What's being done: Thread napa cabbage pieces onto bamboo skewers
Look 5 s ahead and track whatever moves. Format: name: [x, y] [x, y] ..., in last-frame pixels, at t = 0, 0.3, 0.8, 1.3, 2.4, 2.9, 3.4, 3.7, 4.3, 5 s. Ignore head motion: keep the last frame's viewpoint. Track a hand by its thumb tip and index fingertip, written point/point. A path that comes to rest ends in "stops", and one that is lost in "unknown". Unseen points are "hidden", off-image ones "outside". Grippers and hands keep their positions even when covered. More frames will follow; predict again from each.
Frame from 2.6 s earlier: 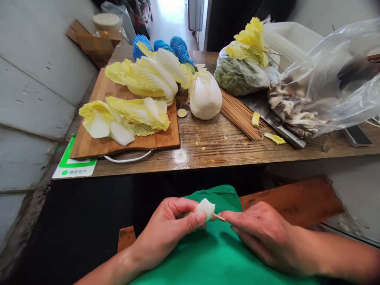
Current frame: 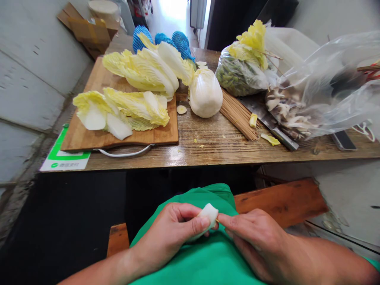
bamboo skewer: [218, 222] [220, 224] [221, 224] hidden [206, 204] [208, 194] [210, 185] [213, 179] [221, 170] [208, 108]
small napa cabbage leaf: [207, 217] [210, 218] [211, 219] [211, 215] [197, 201] [196, 189] [195, 179] [199, 173] [204, 162] [163, 51]
broad napa cabbage leaf: [91, 110] [91, 110] [91, 110] [91, 110] [91, 110] [86, 115] [77, 61] [106, 72] [103, 63] [142, 102]
left hand: [211, 220]/[213, 236] [214, 223]/[217, 237] [215, 224]/[217, 238] [216, 221]/[215, 239] [203, 207]/[207, 209] [90, 124]/[86, 137] [35, 51]/[37, 52] [84, 80]/[82, 64] [79, 41]/[78, 45] [141, 100]/[150, 90]
right hand: [232, 238]/[206, 220] [233, 235]/[221, 242] [229, 232]/[224, 245] [222, 224]/[220, 236] [214, 212]/[220, 226] unknown

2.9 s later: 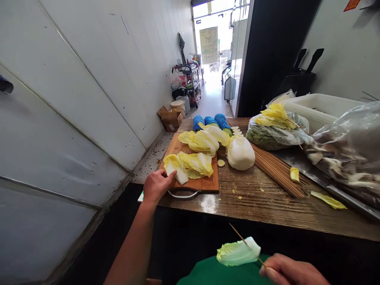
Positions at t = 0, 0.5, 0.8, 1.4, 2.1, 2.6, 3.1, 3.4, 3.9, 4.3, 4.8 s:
bamboo skewer: [253, 247] [254, 237] [257, 230] [263, 222] [246, 168] [237, 137] [233, 156] [246, 154] [249, 156] [252, 157] [248, 159]
small napa cabbage leaf: [241, 238] [239, 227] [242, 220] [247, 211] [218, 136] [241, 112] [221, 155] [232, 164] [238, 156] [242, 158] [244, 172]
broad napa cabbage leaf: [170, 165] [176, 140] [188, 145] [186, 140] [199, 157] [192, 162] [212, 184] [215, 154] [220, 158] [222, 158] [225, 161]
left hand: [173, 171]/[168, 178] [169, 142]/[167, 141] [181, 151]/[183, 146] [184, 137]/[181, 137] [200, 157]/[206, 151] [200, 155]/[192, 141] [215, 180]/[214, 176] [223, 150]/[223, 149] [226, 149]/[228, 149] [226, 151]/[228, 150] [229, 155]/[234, 154]

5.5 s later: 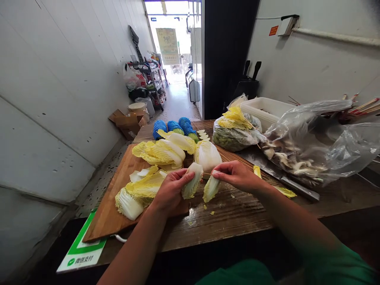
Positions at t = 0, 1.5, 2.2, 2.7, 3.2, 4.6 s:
bamboo skewer: [212, 174] [211, 175] [211, 174] [219, 166] [214, 172] [212, 173]
small napa cabbage leaf: [211, 188] [211, 192] [213, 194] [224, 184] [221, 191] [218, 194]
broad napa cabbage leaf: [192, 180] [195, 184] [199, 186] [193, 181] [200, 184] [202, 185]
left hand: [195, 174]/[200, 175] [200, 178]/[203, 180] [203, 178]/[206, 180] [198, 173]/[203, 174] [203, 174]/[207, 175] [204, 177]/[209, 175]
right hand: [213, 176]/[211, 180] [211, 176]/[210, 182] [211, 178]/[206, 176] [219, 170]/[214, 170] [217, 175]/[212, 176] [214, 176]/[209, 177]

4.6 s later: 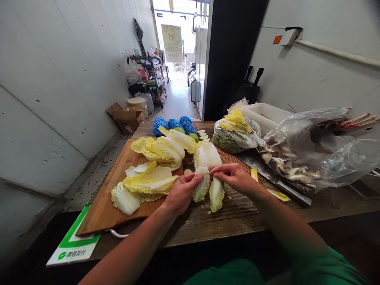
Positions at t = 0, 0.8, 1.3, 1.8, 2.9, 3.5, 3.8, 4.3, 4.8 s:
bamboo skewer: [212, 173] [212, 173] [212, 175] [219, 172] [208, 160] [217, 153] [210, 161] [208, 180] [209, 177]
small napa cabbage leaf: [217, 193] [215, 194] [214, 196] [209, 186] hidden [205, 159] [201, 171] [197, 188] [200, 189]
broad napa cabbage leaf: [201, 184] [202, 185] [204, 188] [199, 182] [190, 145] [201, 136] [188, 147] [175, 176] [188, 184]
left hand: [205, 177]/[209, 174] [206, 177]/[211, 175] [207, 178]/[212, 178] [203, 173]/[206, 171] [205, 151]/[206, 151] [229, 171]/[230, 168] [173, 166]/[163, 148] [181, 168]/[180, 164] [196, 173]/[197, 165]
right hand: [213, 176]/[208, 177] [211, 176]/[210, 176] [210, 178]/[207, 178] [220, 174]/[220, 180] [213, 173]/[206, 177] [221, 164]/[215, 168] [220, 171]/[214, 178] [214, 185]/[212, 194] [216, 181]/[213, 190]

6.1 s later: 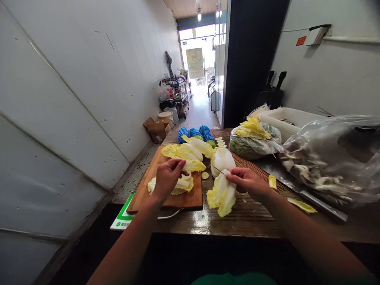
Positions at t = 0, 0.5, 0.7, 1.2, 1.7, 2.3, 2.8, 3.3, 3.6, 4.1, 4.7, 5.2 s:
small napa cabbage leaf: [227, 198] [229, 198] [229, 200] [234, 203] [233, 199] [225, 193] stops
narrow napa cabbage leaf: [191, 165] [208, 168] [209, 167] [211, 179] [208, 168] [204, 164] [206, 165] stops
left hand: [188, 163]/[188, 163] [212, 172]/[212, 162] [219, 168]/[214, 162] [214, 180]/[224, 172] [216, 169]/[217, 166] [205, 162]/[205, 157] [207, 162]/[207, 158] stops
right hand: [226, 177]/[226, 183] [227, 174]/[221, 174] [227, 176]/[218, 173] [229, 177]/[221, 177] [228, 173]/[225, 178] stops

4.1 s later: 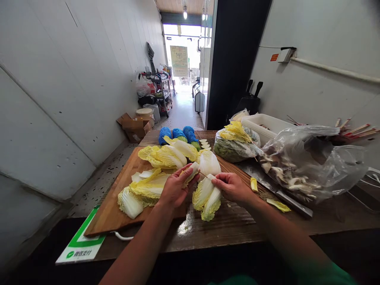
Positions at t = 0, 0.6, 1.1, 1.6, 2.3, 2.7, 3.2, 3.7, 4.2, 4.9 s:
narrow napa cabbage leaf: [191, 173] [191, 174] [192, 175] [191, 177] [191, 177] [192, 177] [193, 178] [196, 182] [193, 180] [199, 185]
left hand: [193, 169]/[193, 165] [195, 170]/[194, 165] [194, 171]/[195, 165] [195, 171]/[197, 170] [196, 173]/[197, 174] [197, 174]/[198, 175] [199, 175]/[200, 177] [202, 175]/[203, 176] [197, 173]/[199, 173] [206, 180]/[208, 177]

